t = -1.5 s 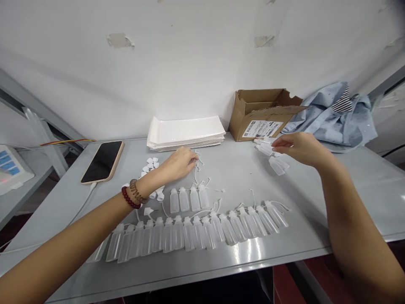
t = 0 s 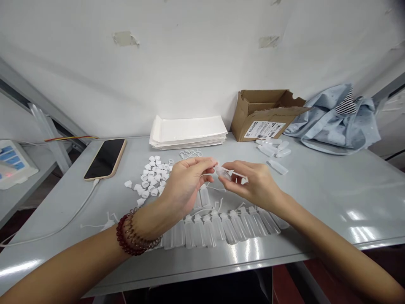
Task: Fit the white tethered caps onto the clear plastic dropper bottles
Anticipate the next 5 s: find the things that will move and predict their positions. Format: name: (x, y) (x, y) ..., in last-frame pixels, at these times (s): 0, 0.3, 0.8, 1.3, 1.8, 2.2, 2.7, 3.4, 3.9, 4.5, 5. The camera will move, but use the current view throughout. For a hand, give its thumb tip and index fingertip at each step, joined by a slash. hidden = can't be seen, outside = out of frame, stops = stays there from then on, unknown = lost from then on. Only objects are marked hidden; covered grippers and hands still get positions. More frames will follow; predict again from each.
clear plastic dropper bottle: (224, 173) (224, 170) (220, 170) (222, 177) (220, 181) (221, 182) (218, 177) (222, 172) (225, 174) (228, 183) (219, 190)
white cap tether: (210, 173) (220, 166) (230, 153) (233, 158) (230, 162) (228, 160) (229, 164) (220, 165) (225, 167) (230, 170) (222, 180)
left hand: (218, 160)/(217, 165) (220, 160)/(223, 168) (221, 167)/(221, 163) (227, 188)/(225, 166) (223, 178)/(222, 173) (214, 171)/(220, 173) (217, 165)/(215, 178) (216, 172)/(222, 162) (227, 188)/(227, 166) (225, 194)/(231, 173) (219, 200)/(219, 180)
right hand: (222, 178)/(222, 175) (222, 174)/(223, 175) (223, 178)/(221, 180) (221, 178)/(217, 180) (218, 183)/(216, 184) (219, 186)/(217, 185) (219, 184)/(216, 179) (220, 180)/(219, 174) (222, 178)/(224, 175) (229, 168)/(229, 182) (222, 181)/(223, 188)

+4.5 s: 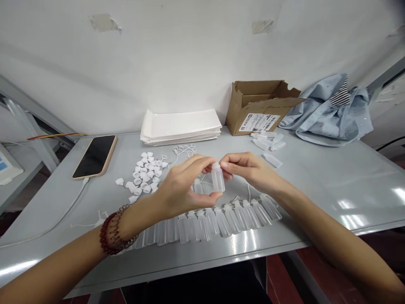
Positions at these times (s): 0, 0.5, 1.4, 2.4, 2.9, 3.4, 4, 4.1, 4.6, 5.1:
clear plastic dropper bottle: (218, 178) (211, 185) (207, 187) stops
clear plastic dropper bottle: (272, 160) (272, 160) (272, 160) (273, 159) (253, 150) (235, 161) (231, 161) (230, 161) (224, 159) (224, 162)
white cap tether: (221, 164) (214, 175) (213, 181) (217, 180) stops
white cap tether: hidden hidden hidden (190, 150) (193, 151) (216, 158) (215, 153) (213, 151) (214, 155) (215, 157)
left hand: (218, 189)/(223, 168) (213, 195)/(213, 175) (211, 197)/(207, 177) (183, 145)/(187, 145) (188, 149)/(189, 155) (211, 164)/(202, 174) (209, 161)/(204, 171) (207, 158)/(206, 165) (202, 159)/(202, 167) (204, 162)/(203, 166)
right hand: (222, 163)/(221, 177) (216, 176)/(217, 183) (217, 179)/(212, 182) (273, 160)/(275, 159) (246, 154)/(248, 153) (225, 164)/(225, 159) (225, 164)/(223, 157) (224, 166)/(223, 159) (223, 169)/(223, 162) (224, 170)/(217, 152)

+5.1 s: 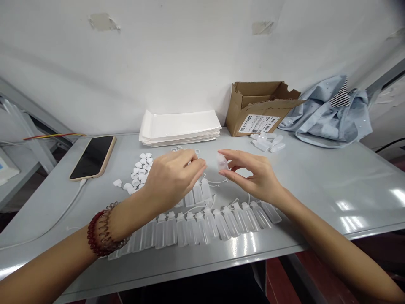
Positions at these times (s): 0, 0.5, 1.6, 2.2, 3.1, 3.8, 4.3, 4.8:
clear plastic dropper bottle: (223, 164) (224, 172) (218, 170) (215, 185) (214, 190) (218, 188) stops
clear plastic dropper bottle: hidden hidden hidden hidden (259, 145) (261, 144) (256, 146) (237, 163)
white cap tether: (214, 158) (225, 162) (224, 161) (222, 176) (220, 180) (223, 180) stops
white cap tether: hidden hidden hidden hidden hidden (192, 153) (198, 150) (234, 159)
left hand: (203, 164)/(201, 168) (219, 166)/(225, 158) (218, 179)/(220, 156) (220, 196)/(214, 173) (220, 202)/(213, 175) (187, 150)/(189, 153) (192, 147)/(192, 151) (223, 156)/(225, 150)
right hand: (223, 172)/(216, 154) (230, 171)/(216, 161) (233, 166)/(225, 167) (230, 173)/(223, 178) (230, 176)/(226, 181) (268, 146)/(264, 144) (249, 148)/(251, 148) (225, 167)/(225, 160)

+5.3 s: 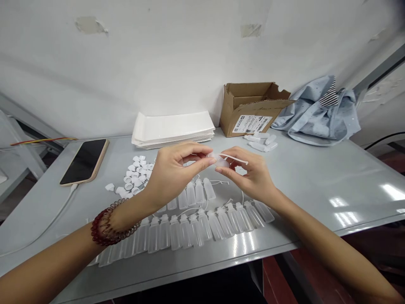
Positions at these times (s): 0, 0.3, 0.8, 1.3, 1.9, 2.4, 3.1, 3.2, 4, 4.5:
clear plastic dropper bottle: (223, 162) (218, 164) (219, 161) (219, 170) (221, 174) (221, 185) (224, 185) (225, 184) (219, 190) (223, 191)
white cap tether: (230, 157) (231, 157) (227, 151) (219, 156) (220, 165) (224, 176) (222, 172) (222, 170) (221, 179) (229, 183)
left hand: (215, 159)/(217, 154) (218, 164)/(216, 160) (221, 171)/(218, 153) (220, 178)/(215, 161) (223, 185)/(215, 166) (223, 196)/(215, 178) (227, 193)/(220, 172) (227, 191)/(220, 172) (223, 201)/(212, 183) (213, 183)/(205, 171)
right hand: (217, 169)/(217, 162) (217, 172)/(216, 166) (219, 166)/(218, 166) (232, 164)/(224, 144) (226, 168)/(220, 169) (232, 176)/(224, 180) (220, 173)/(216, 178) (221, 171)/(217, 177) (220, 179)/(219, 185) (229, 165)/(227, 170)

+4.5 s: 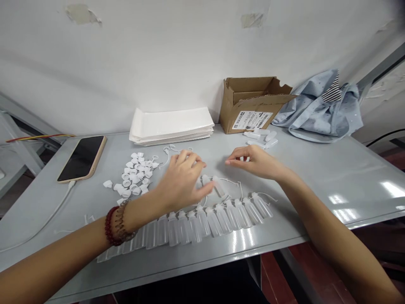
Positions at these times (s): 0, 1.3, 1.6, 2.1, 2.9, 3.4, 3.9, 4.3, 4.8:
clear plastic dropper bottle: (256, 144) (223, 155) (222, 155) (222, 159) (218, 159) (219, 162) (226, 177) (227, 171) (231, 174)
white cap tether: hidden (217, 160) (216, 159) (231, 156) (227, 145) (222, 149) (229, 161) (230, 159) (234, 163)
left hand: (212, 180)/(204, 167) (214, 150)/(215, 158) (212, 150)/(213, 156) (215, 154)/(215, 153) (222, 168)/(212, 143) (220, 168)/(216, 150) (224, 184)/(227, 164) (224, 181)/(222, 160) (228, 183)/(226, 164)
right hand: (228, 161)/(226, 166) (222, 159)/(220, 155) (222, 160)/(219, 155) (219, 164)/(217, 159) (220, 162)/(215, 162) (223, 159)/(219, 167) (228, 158)/(230, 173) (230, 162)/(232, 169) (235, 165)/(238, 173)

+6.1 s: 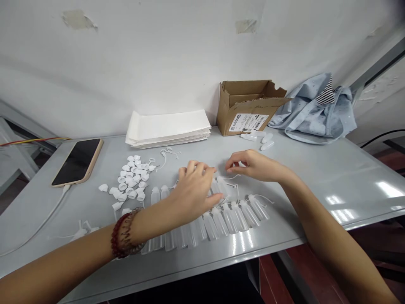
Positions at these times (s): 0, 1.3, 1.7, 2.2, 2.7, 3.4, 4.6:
clear plastic dropper bottle: (266, 145) (221, 161) (213, 171) (212, 171) (214, 170) (214, 167) (223, 169)
white cap tether: hidden (201, 154) (214, 156) (220, 161) (219, 161) (208, 149) (223, 149)
left hand: (220, 191)/(213, 176) (201, 172)/(192, 168) (210, 176)/(210, 172) (213, 175)/(216, 166) (207, 169)/(212, 169) (207, 160)/(210, 164) (221, 175)/(215, 157)
right hand: (230, 169)/(227, 173) (219, 167)/(215, 158) (210, 181)/(211, 168) (209, 181)/(225, 152) (209, 181)/(223, 155) (211, 176)/(228, 153) (231, 151)/(227, 143)

